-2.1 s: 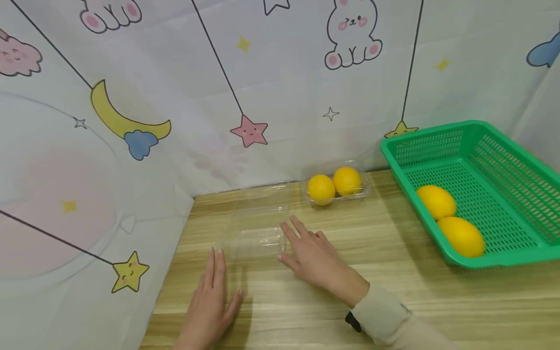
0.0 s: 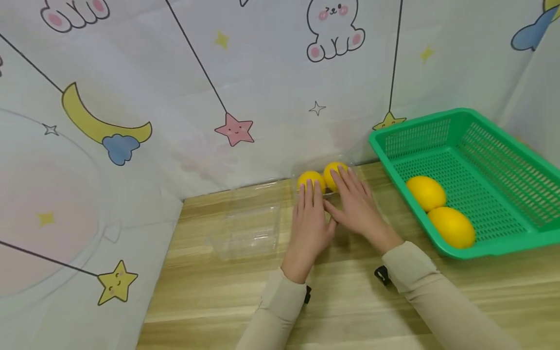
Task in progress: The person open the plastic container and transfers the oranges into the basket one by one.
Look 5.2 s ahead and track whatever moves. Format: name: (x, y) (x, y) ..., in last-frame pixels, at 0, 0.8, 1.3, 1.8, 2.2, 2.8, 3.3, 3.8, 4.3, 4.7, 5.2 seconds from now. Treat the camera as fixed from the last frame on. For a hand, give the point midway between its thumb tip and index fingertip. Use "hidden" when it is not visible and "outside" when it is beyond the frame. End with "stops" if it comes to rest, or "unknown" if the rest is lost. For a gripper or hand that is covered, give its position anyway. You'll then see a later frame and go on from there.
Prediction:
clear plastic clamshell container: (324, 179) (324, 179) (323, 180) (325, 186) (330, 196) (335, 215) (336, 219) stops
orange: (311, 183) (311, 182) (311, 183) (312, 190) (317, 202) (321, 221) (322, 227) stops
orange: (336, 176) (336, 176) (335, 177) (338, 184) (345, 195) (352, 214) (353, 218) stops
left hand: (321, 198) (317, 190) (319, 193) (323, 200) (326, 212) (332, 233) (332, 241) (316, 239) (301, 245) (305, 249) (307, 248)

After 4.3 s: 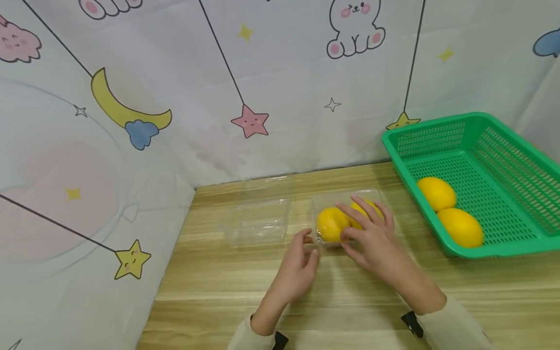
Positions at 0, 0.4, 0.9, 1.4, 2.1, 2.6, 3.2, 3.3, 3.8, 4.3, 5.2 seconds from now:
left hand: (310, 237) (313, 242) (316, 240) (316, 242) (312, 239) (334, 235) (364, 230) (366, 229) (366, 229) (365, 227) (346, 218)
right hand: (339, 243) (339, 245) (340, 244) (339, 243) (338, 242) (360, 222) (390, 226) (387, 229) (380, 235) stops

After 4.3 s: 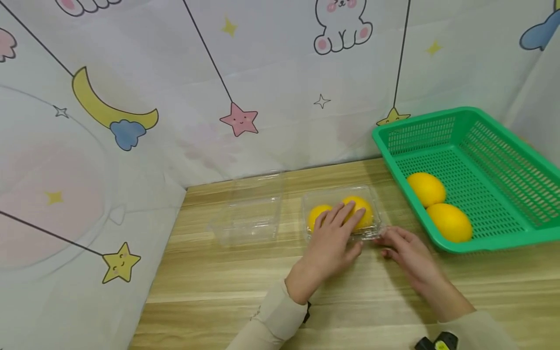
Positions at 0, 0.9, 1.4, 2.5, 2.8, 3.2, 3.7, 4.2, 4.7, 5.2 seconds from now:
left hand: (356, 225) (336, 216) (327, 228) (317, 251) (319, 257) stops
right hand: (371, 229) (371, 232) (371, 232) (369, 223) (336, 225) (312, 217) (306, 217) stops

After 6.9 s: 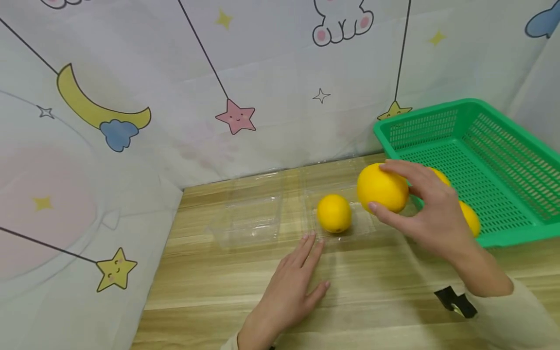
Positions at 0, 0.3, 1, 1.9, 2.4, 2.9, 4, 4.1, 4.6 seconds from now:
orange: (382, 190) (431, 183) (508, 187) (493, 211) (493, 212) (494, 212) (503, 215) stops
right hand: (371, 189) (419, 182) (489, 173) (473, 196) (471, 195) (474, 194) (416, 174) (401, 176) (342, 192)

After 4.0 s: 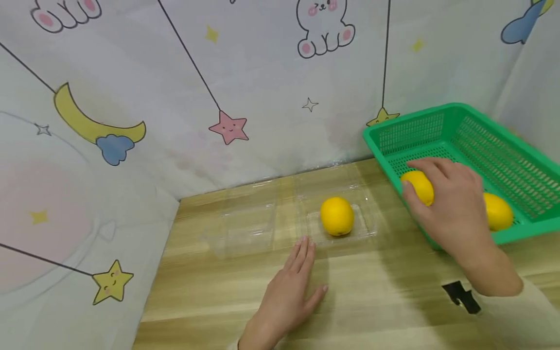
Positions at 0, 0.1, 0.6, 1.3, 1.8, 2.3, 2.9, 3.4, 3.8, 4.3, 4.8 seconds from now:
orange: (337, 216) (337, 216) (337, 216) (335, 215) (335, 215) (334, 215) (332, 211) (352, 190) (391, 171) (426, 163) (450, 166)
right hand: (401, 177) (386, 179) (332, 196) (318, 214) (319, 215) (318, 214) (319, 210) (344, 182) (383, 166) (412, 161) (439, 160)

